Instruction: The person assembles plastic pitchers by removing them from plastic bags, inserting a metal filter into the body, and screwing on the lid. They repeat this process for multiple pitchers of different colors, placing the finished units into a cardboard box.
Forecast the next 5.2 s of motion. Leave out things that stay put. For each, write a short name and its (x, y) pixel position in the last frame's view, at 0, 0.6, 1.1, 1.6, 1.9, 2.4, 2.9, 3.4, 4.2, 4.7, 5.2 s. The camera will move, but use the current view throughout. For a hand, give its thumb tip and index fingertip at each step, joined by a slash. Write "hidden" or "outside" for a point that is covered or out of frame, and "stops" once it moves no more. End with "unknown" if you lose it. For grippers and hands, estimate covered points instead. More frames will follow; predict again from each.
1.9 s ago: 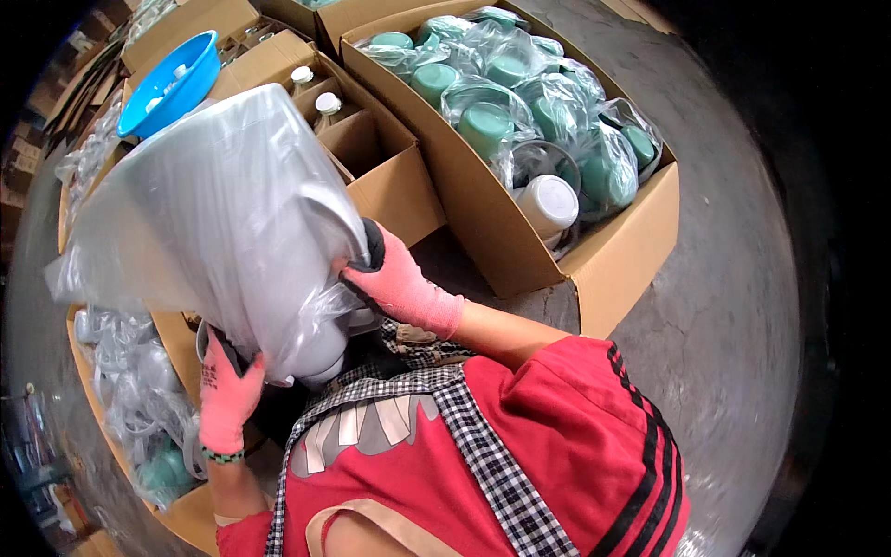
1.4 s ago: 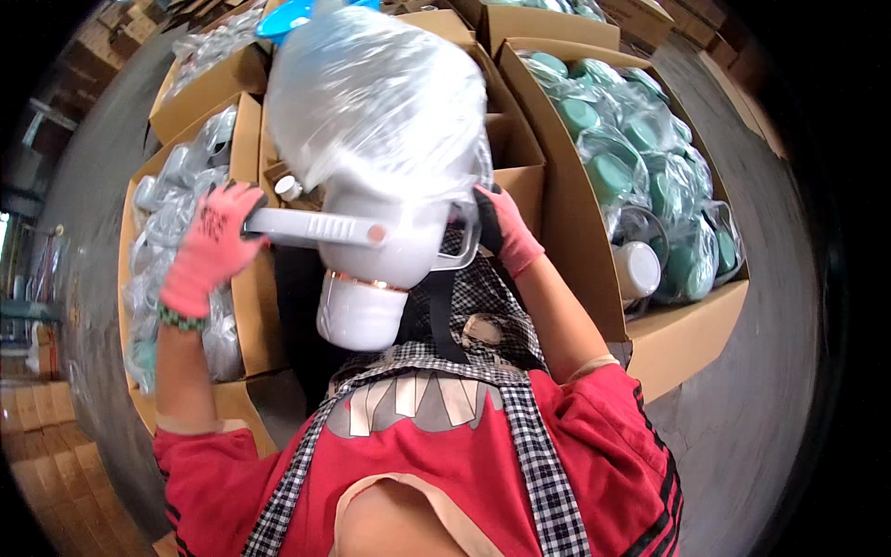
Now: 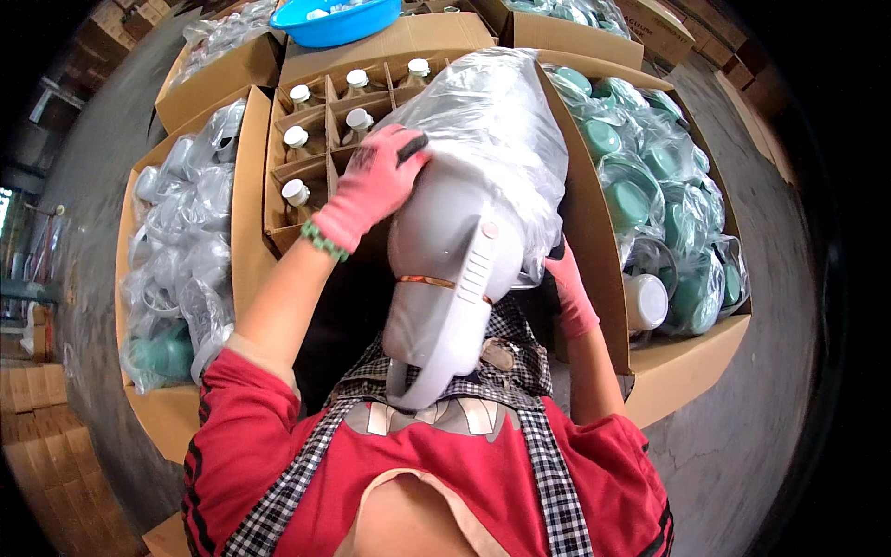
white pitcher with copper ring: (452, 230) (456, 236) (449, 211) (408, 203) (377, 165) (329, 154) (330, 231) (405, 167) (780, 238) (714, 277) (697, 308)
green pitcher body: (695, 294) (695, 294) (695, 294) (695, 294) (695, 294) (695, 294) (687, 301) (743, 326) (770, 382) (743, 482) (745, 462)
clear plastic bag: (699, 281) (699, 281) (699, 281) (699, 281) (699, 281) (699, 281) (689, 293) (732, 314) (759, 388) (735, 479) (733, 474)
left hand: (421, 153)/(415, 134) (361, 332)/(404, 300) (415, 307)/(406, 264) (356, 148)/(348, 119) (238, 59)/(274, 55) (213, 90)/(216, 26) (229, 101)/(239, 88) (282, 33)/(312, 17) unknown
right hand: (528, 255)/(537, 221) (534, 260)/(530, 237) (489, 294)/(524, 249) (656, 229)/(652, 206) (658, 252)/(672, 255) (707, 258)/(734, 248) (688, 299)/(700, 290) (796, 371)/(792, 391) (744, 512)/(734, 509) (730, 534)/(725, 528) (731, 522)/(729, 520)

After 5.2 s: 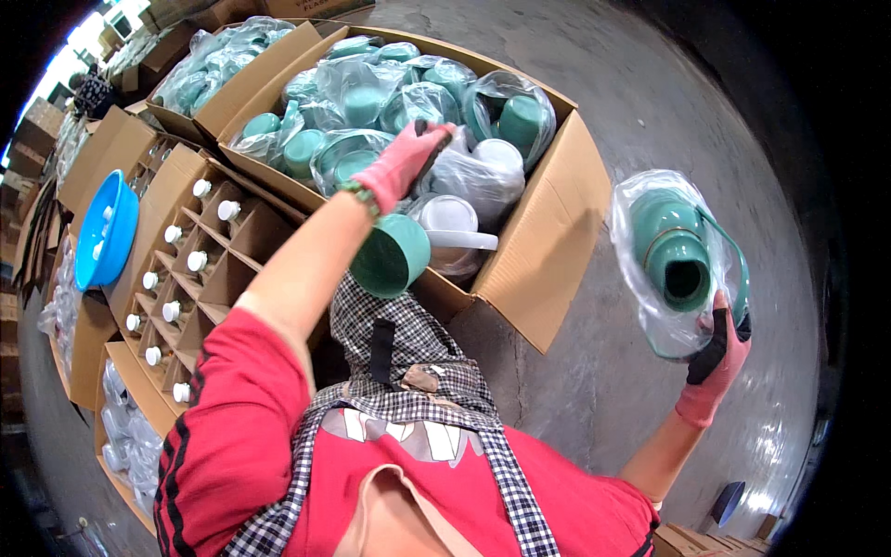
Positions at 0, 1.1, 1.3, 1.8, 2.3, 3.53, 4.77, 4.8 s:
white pitcher with copper ring: (480, 174) hidden hidden (438, 180) stops
green pitcher body: (668, 237) (114, 533) (148, 486) (212, 371) (208, 363) (134, 470) (183, 475) (193, 474)
green cup cap: (391, 255) (227, 476) (271, 474) (281, 454) (273, 462) (144, 447) (276, 448) (277, 448)
clear plastic bag: (661, 265) (121, 488) (136, 492) (229, 403) (255, 415) (179, 383) (245, 308) (254, 304)
left hand: (456, 128)/(447, 133) (191, 439)/(190, 409) (250, 445)/(254, 420) (271, 438)/(275, 418) (256, 449)/(255, 430) (164, 497)/(155, 472) (312, 455)/(258, 418) (314, 454)/(259, 419)
right hand: (724, 294)/(722, 290) (59, 450)/(18, 382) (104, 415)/(73, 370) (319, 381)/(289, 313) (300, 335)/(298, 295) (277, 374)/(252, 349) (384, 340)/(367, 323) (389, 325)/(377, 324)

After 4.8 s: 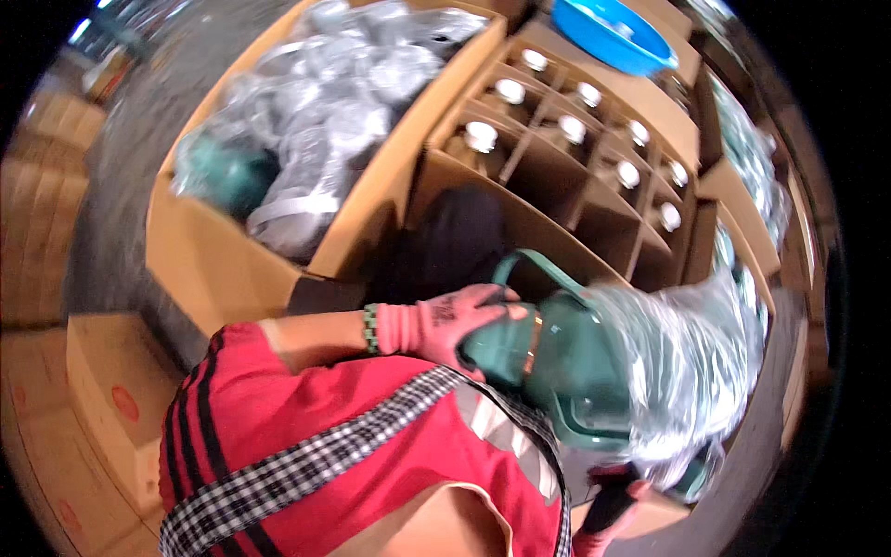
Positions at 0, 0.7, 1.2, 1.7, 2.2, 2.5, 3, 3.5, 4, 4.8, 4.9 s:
green pitcher body: (613, 369) (532, 209) (541, 255) (612, 281) (596, 267) (601, 279) (600, 263) (539, 214) (550, 256) (527, 258) (549, 273)
clear plastic bag: (682, 369) (497, 146) (449, 41) (463, 136) (479, 151) (476, 162) (478, 165) (425, 160) stops
round green screw lid with black center: hidden (542, 136) (583, 182) (711, 220) (685, 203) (693, 215) (663, 167) (558, 108) (601, 182) (575, 177) (606, 195)
left hand: (479, 378)/(523, 308) (478, 188)/(468, 155) outside (397, 223)/(391, 197) (423, 192)/(441, 202) (412, 225)/(412, 229) (476, 173)/(456, 175) (455, 200)/(428, 132) (553, 150)/(546, 145) (527, 100)/(543, 120) (605, 204)/(587, 146)
right hand: (651, 497)/(630, 459) (505, 342)/(530, 308) (523, 346)/(544, 328) (632, 368)/(609, 366) (608, 368)/(576, 367) (615, 377)/(580, 373) (622, 355)/(584, 354) (547, 301)/(523, 306) (555, 321)/(553, 311) (609, 220)/(635, 194) (662, 212)/(641, 199)

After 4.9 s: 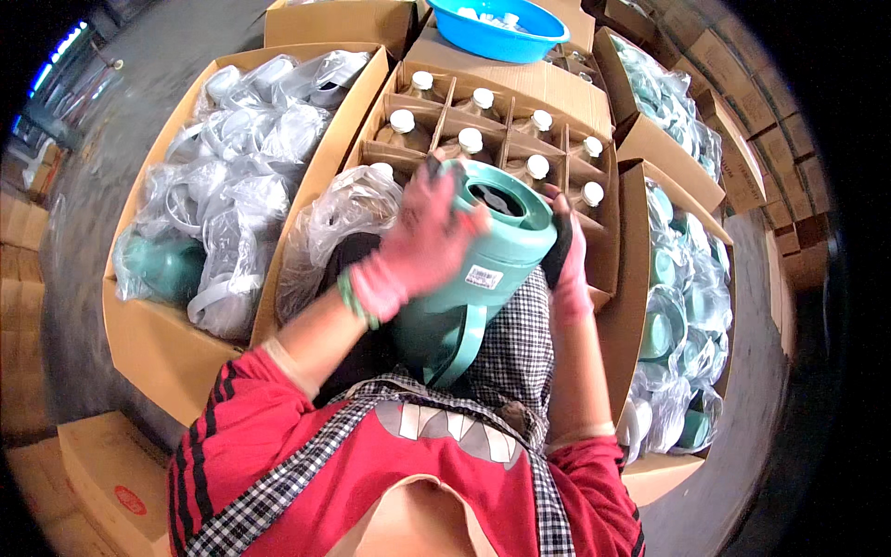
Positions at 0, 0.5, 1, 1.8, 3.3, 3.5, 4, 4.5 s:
green pitcher body: (466, 292) (457, 283) (456, 269) stops
round green screw lid with black center: (497, 202) (487, 198) (529, 179) (312, 122) (254, 163) (254, 172) (228, 177) (251, 201)
shiny silver flask liner: (380, 178) (380, 178) (380, 178) hidden (365, 164) (385, 118) (457, 88) (466, 112)
left hand: (486, 217)/(459, 163) (448, 213)/(438, 164) (502, 264)/(498, 154) (292, 164)/(292, 152) (237, 217)/(237, 192) (240, 218)/(249, 183) (259, 134)/(284, 113) (294, 147)/(309, 132)
right hand: (565, 196)/(543, 189) (570, 203)/(554, 194) (646, 195)/(592, 148) (387, 96)/(393, 150) (377, 155)/(372, 125) (440, 52)/(439, 43) (644, 135)/(634, 124) (606, 150)/(598, 139)

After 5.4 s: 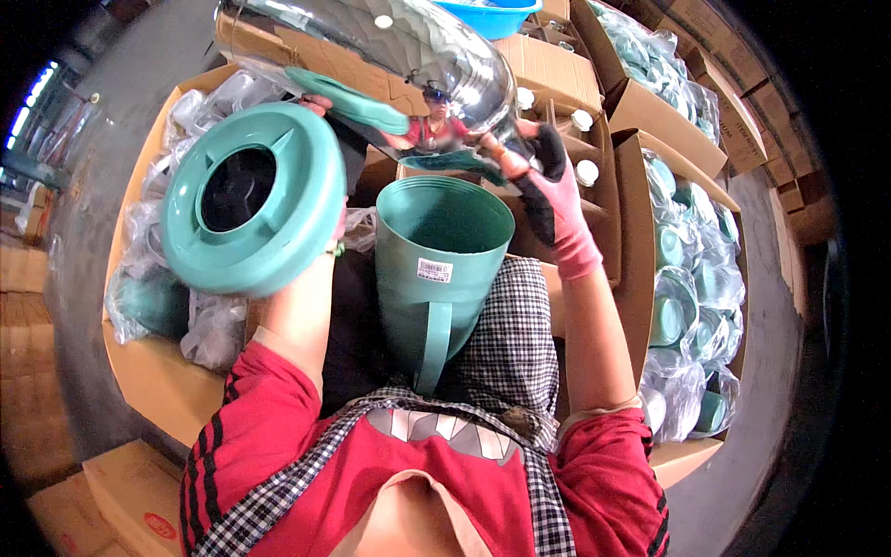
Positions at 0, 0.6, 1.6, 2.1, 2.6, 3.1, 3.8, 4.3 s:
round green screw lid with black center: (251, 195) (314, 236) (467, 132) (466, 191) (460, 198) (460, 200) (463, 205) (453, 208)
shiny silver flask liner: (383, 70) (447, 161) (459, 231) hidden hidden hidden hidden hidden
left hand: (291, 124)/(328, 98) (349, 194)/(376, 174) (421, 167)/(392, 80) (439, 234)/(414, 170) (399, 170)/(430, 171) (406, 160)/(425, 165) (422, 175)/(423, 165) (408, 179)/(420, 176)
right hand: (501, 160)/(508, 128) (492, 174)/(507, 128) (576, 108)/(516, 103) (529, 177)/(494, 171) (512, 212)/(521, 199) (534, 195)/(510, 193) (555, 180)/(521, 186) (517, 186)/(491, 197)

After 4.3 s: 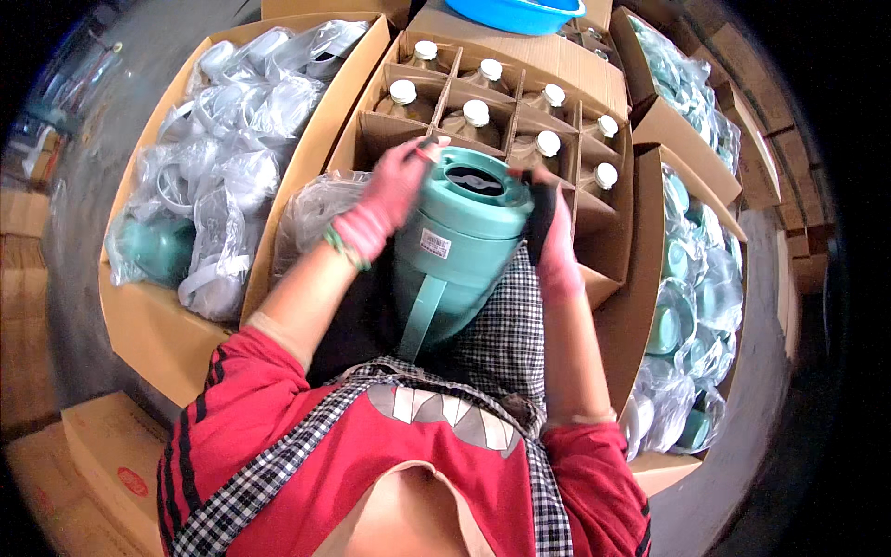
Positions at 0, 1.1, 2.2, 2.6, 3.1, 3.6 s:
green pitcher body: (452, 265) (453, 269) (441, 287) (431, 280) (432, 273) (436, 286)
clear plastic bag: (317, 209) (317, 209) (317, 209) (317, 209) (317, 209) (352, 191)
round green screw lid with black center: (476, 182) (498, 208) (481, 243) (462, 233) stops
left hand: (435, 147)/(446, 147) (485, 182)/(474, 180) (456, 180)/(472, 195) (449, 192)/(459, 191) (440, 175)/(454, 193) (362, 196)/(348, 181)
right hand: (542, 170)/(514, 177) (549, 181)/(526, 179) (497, 245)/(519, 238) (496, 247)/(508, 235) (520, 251)/(508, 243) (481, 249)/(495, 231)

